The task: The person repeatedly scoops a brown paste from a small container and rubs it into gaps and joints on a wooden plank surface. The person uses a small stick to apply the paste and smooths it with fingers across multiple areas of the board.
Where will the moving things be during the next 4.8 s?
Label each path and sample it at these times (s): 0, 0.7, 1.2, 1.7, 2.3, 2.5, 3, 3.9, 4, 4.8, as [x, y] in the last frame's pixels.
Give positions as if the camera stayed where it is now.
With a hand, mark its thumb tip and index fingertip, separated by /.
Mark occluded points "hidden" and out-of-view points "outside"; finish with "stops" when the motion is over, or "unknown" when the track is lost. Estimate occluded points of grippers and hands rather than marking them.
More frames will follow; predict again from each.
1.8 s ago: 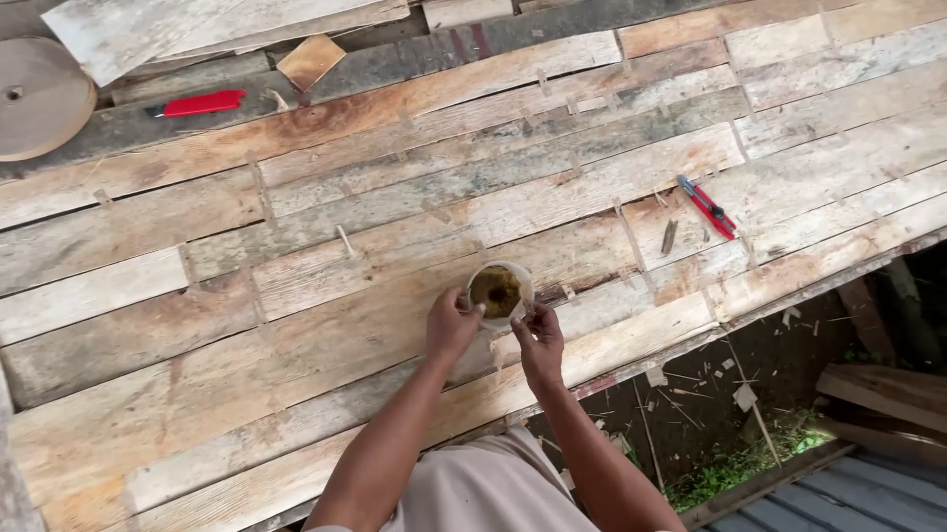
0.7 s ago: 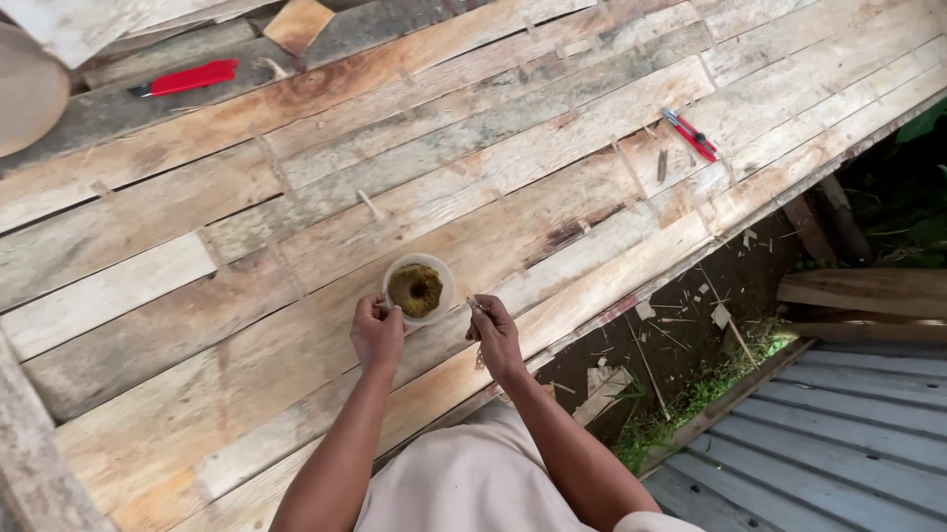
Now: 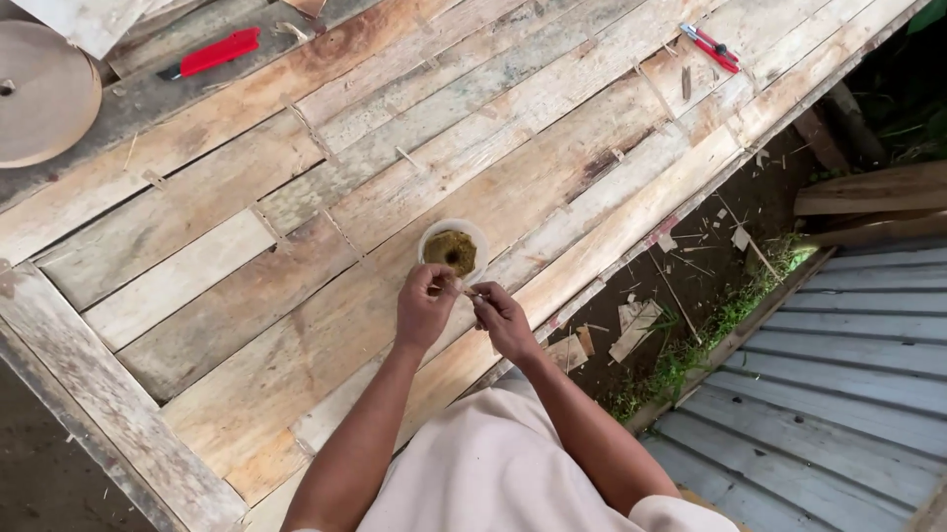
narrow tan strip of paper tape: [468, 291] [476, 281] [454, 278] [449, 271] [444, 266] [452, 272] [460, 284] [463, 290] [464, 290] [560, 285]
left hand: [460, 281]/[451, 274] [465, 264]/[463, 272] [434, 256]/[428, 252] [426, 243]/[410, 219] [409, 225]/[393, 202] [391, 217]/[372, 195] [463, 308]/[449, 261] [439, 279]/[443, 266] [437, 287]/[443, 268] [478, 295]/[460, 246]
right hand: [477, 299]/[469, 294] [478, 292]/[484, 271] [474, 300]/[474, 300] [472, 296]/[477, 295] [474, 297]/[476, 306] [480, 297]/[481, 307] [484, 312]/[485, 321] [487, 306]/[486, 316] [486, 302]/[493, 317] [572, 298]/[580, 311]

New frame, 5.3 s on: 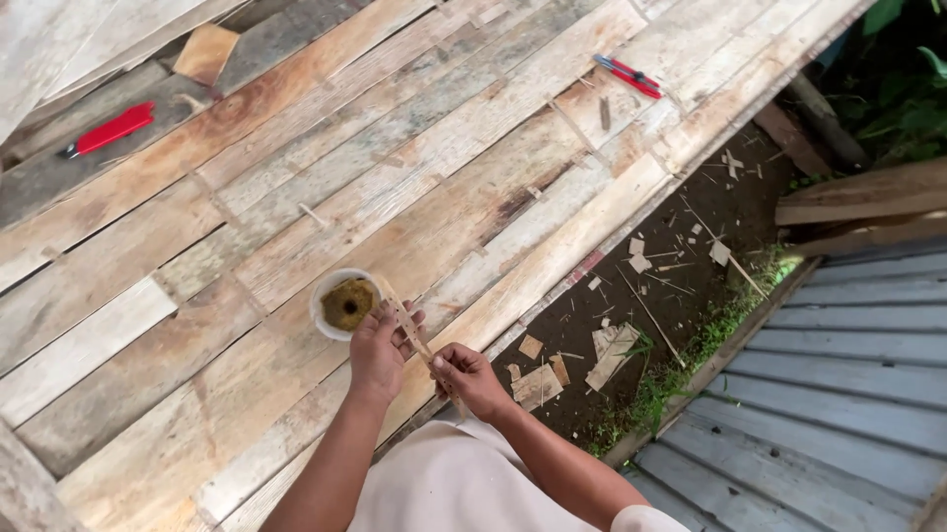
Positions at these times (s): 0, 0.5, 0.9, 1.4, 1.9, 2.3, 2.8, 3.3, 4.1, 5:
narrow tan strip of paper tape: [413, 332] [354, 348] [272, 405] [174, 467] [39, 439] [15, 416] [10, 353] [55, 358] [52, 362] [62, 354]
left hand: [391, 309]/[394, 306] [329, 318]/[323, 322] [239, 389]/[229, 391] [130, 483]/[122, 484] [17, 429]/[19, 436] outside outside [39, 381]/[3, 341] [44, 370]/[37, 335] [64, 373]/[57, 338]
right hand: [434, 360]/[433, 367] [394, 382]/[394, 388] [315, 407]/[319, 425] [201, 438]/[228, 470] [44, 451]/[57, 449] [9, 418]/[22, 419] [15, 357]/[22, 362] [58, 361]/[64, 366] [47, 362]/[57, 369] [53, 356]/[71, 362]

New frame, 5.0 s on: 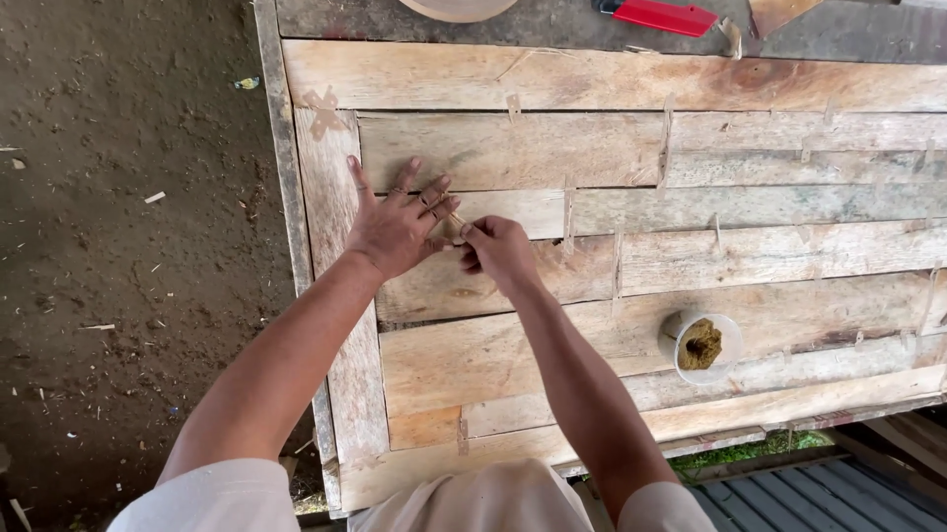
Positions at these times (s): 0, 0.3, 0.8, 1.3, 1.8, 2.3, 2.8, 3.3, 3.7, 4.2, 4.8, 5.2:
narrow tan strip of paper tape: [460, 225] [518, 248] [515, 281] [524, 306] [547, 398] [563, 449] [554, 458] [557, 463] [554, 463] [546, 471] [627, 446] [577, 434]
left hand: [450, 243]/[455, 200] [451, 244]/[456, 200] [460, 230]/[455, 181] [451, 219]/[455, 183] [472, 357]/[470, 307] [470, 342]/[467, 302] [462, 369]/[473, 315] [455, 411]/[490, 356] [453, 410]/[488, 360] [460, 411]/[492, 365] [532, 403]/[540, 383] [496, 486]/[491, 436]
right hand: [464, 228]/[463, 238] [515, 243]/[513, 250] [514, 278]/[506, 284] [524, 297]/[516, 302] [547, 386]/[539, 386] [567, 445]/[558, 441] [556, 456]/[550, 449] [559, 465]/[554, 458] [555, 466]/[550, 456] [548, 474]/[542, 465] [629, 449]/[624, 442] [569, 465]/[578, 432]

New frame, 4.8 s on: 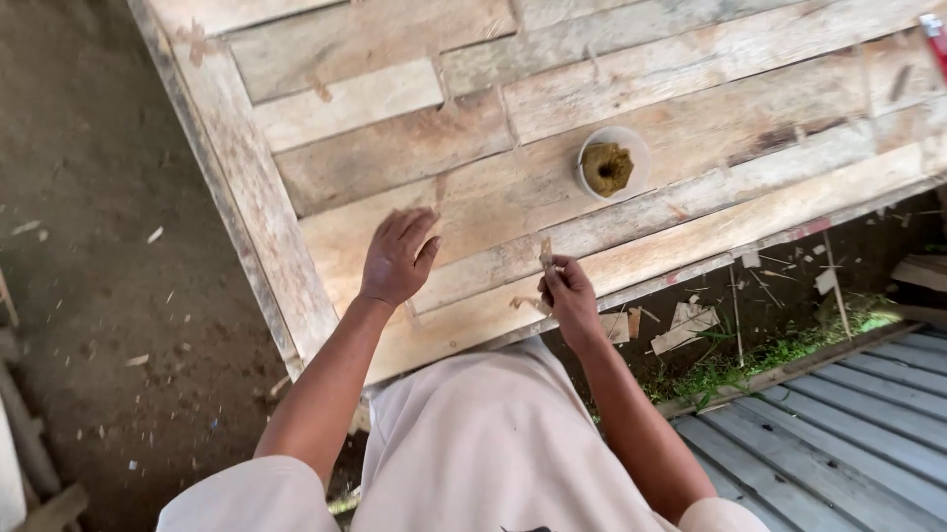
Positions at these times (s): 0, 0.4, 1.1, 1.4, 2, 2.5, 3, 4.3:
narrow tan strip of paper tape: [545, 267] [512, 287] [552, 256] [587, 234] [620, 212] [614, 208] [607, 176] [625, 206]
left hand: [436, 245]/[434, 220] [443, 350]/[428, 307] [534, 272]/[519, 240] [582, 221]/[572, 203] [621, 195]/[616, 201] [610, 190]/[604, 191] [567, 130]/[557, 99] [600, 219]/[601, 168]
right hand: [547, 270]/[541, 265] [511, 317]/[513, 286] [560, 261]/[552, 256] [596, 245]/[590, 239] [616, 220]/[610, 208] [615, 220]/[612, 209] [623, 193]/[616, 205] [651, 220]/[644, 233]

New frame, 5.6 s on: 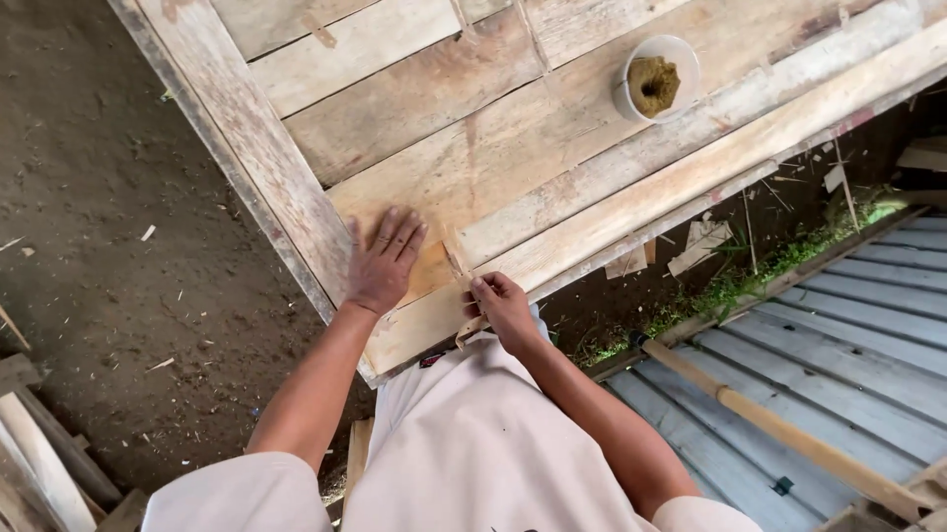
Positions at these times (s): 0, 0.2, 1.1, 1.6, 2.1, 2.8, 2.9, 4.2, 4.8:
narrow tan strip of paper tape: [466, 281] [466, 278] [430, 293] [429, 293] [461, 263] [454, 265] [455, 266] [453, 263] [499, 258]
left hand: [416, 247]/[427, 221] [418, 248]/[426, 224] [416, 248]/[413, 226] [414, 244]/[419, 221] [418, 244]/[422, 217] [421, 263]/[455, 244] [430, 268]/[458, 246] [459, 251]/[435, 192] [452, 235]/[433, 190]
right hand: [474, 279]/[468, 286] [474, 276]/[468, 283] [433, 299]/[445, 291] [433, 299]/[445, 293] [473, 262]/[466, 272] [461, 265]/[457, 278] [461, 265]/[457, 278] [455, 268]/[458, 280] [490, 265]/[498, 262]

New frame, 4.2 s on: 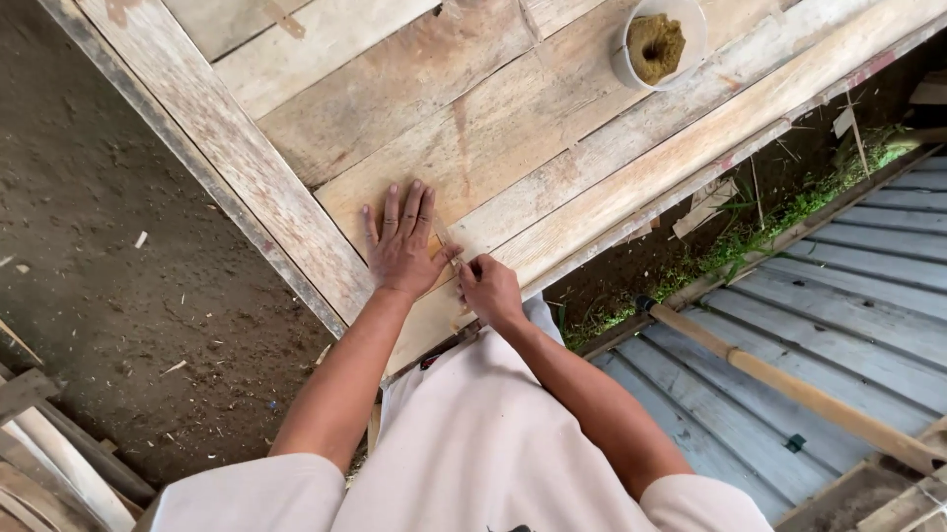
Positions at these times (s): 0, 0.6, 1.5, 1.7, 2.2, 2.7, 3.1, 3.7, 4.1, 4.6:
narrow tan strip of paper tape: [454, 262] [501, 254] [474, 232] [476, 232] [471, 233] [519, 244] [535, 257] [537, 252] [580, 195] [648, 130]
left hand: [460, 249]/[429, 190] [450, 233]/[427, 187] [450, 213]/[422, 166] [445, 213]/[420, 165] [443, 221]/[423, 168] [435, 220]/[411, 168] [423, 212]/[397, 166] [432, 206]/[421, 170] [575, 184]/[568, 170] [645, 118]/[638, 121]
right hand: [456, 267]/[461, 278] [493, 263]/[501, 258] [460, 247]/[479, 216] [460, 255]/[479, 218] [458, 251]/[480, 214] [510, 243]/[513, 233] [530, 257]/[534, 246] [543, 237]/[537, 235] [583, 194]/[578, 191] [650, 146]/[651, 133]

